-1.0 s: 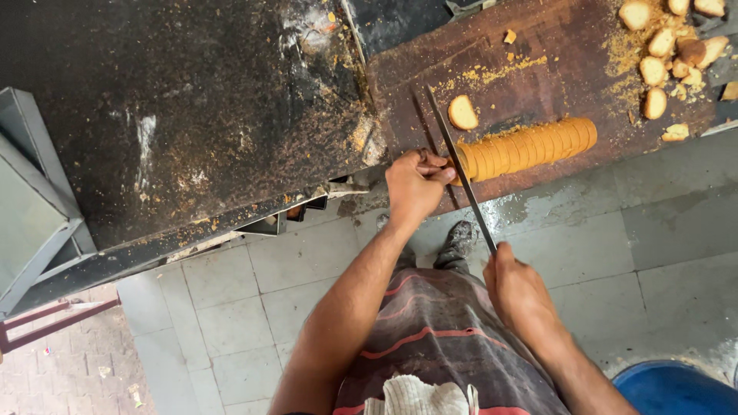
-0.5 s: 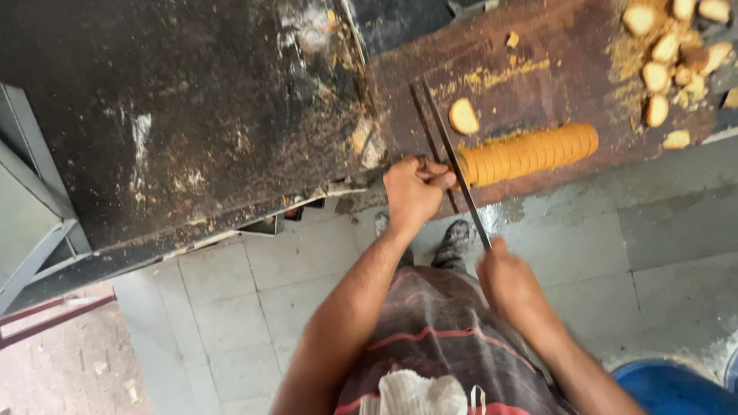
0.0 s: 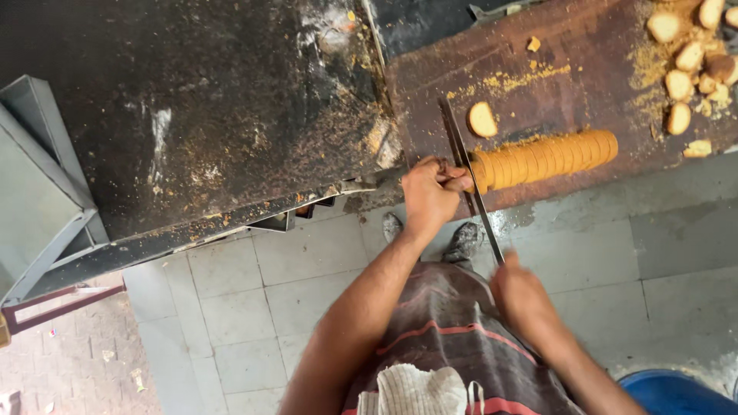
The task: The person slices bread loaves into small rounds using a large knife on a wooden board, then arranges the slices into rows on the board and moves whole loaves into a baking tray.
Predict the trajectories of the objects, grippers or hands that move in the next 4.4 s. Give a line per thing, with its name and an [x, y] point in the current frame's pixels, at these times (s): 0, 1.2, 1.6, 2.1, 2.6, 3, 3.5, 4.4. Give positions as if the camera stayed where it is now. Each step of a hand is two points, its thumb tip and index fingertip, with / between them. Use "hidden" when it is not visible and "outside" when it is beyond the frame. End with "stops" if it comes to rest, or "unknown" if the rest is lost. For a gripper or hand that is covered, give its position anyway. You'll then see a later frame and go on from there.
large long-bladed knife: [476, 194] [687, 48] [690, 51] [696, 48] stops
sliced golden bread loaf: [542, 160] [566, 189] [564, 197] [551, 190] [545, 183] [546, 180] [535, 183] [566, 175]
round bread slice: [482, 119] [482, 119] [482, 119] [489, 126] [507, 120] [512, 174] hidden hidden
left hand: [463, 175]/[455, 172] [486, 202]/[474, 160] [492, 209]/[484, 161] [488, 211]/[487, 166] [488, 210]/[482, 168] [488, 208]/[483, 165] [498, 212]/[491, 155] [494, 207]/[487, 162]
right hand: [494, 274]/[505, 263] [687, 126]/[725, 112] [690, 112]/[732, 95] [494, 147]/[505, 116] [509, 139]/[505, 108] [507, 169]/[516, 154] [557, 172]/[576, 137] [621, 158]/[633, 138]

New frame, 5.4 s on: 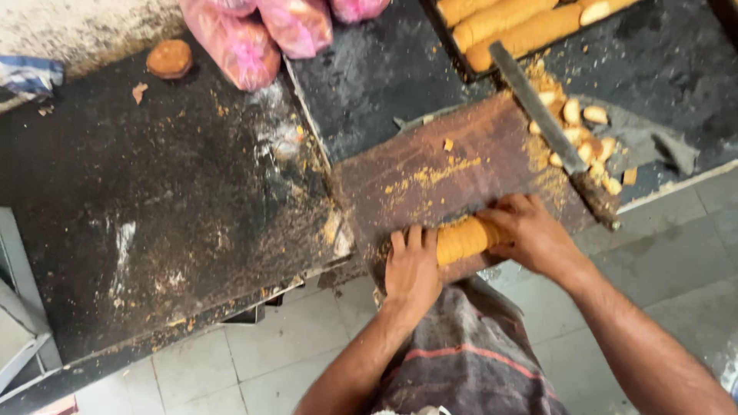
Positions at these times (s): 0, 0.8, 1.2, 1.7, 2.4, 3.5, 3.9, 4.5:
sliced golden bread loaf: [459, 240] outside outside outside outside stops
left hand: [445, 268]/[433, 228] outside outside outside [611, 68]/[577, 47] [677, 222]/[671, 211] [670, 225]/[665, 216] [725, 190]/[718, 182]
right hand: [496, 252]/[477, 209] outside outside outside outside/[701, 47] outside outside outside

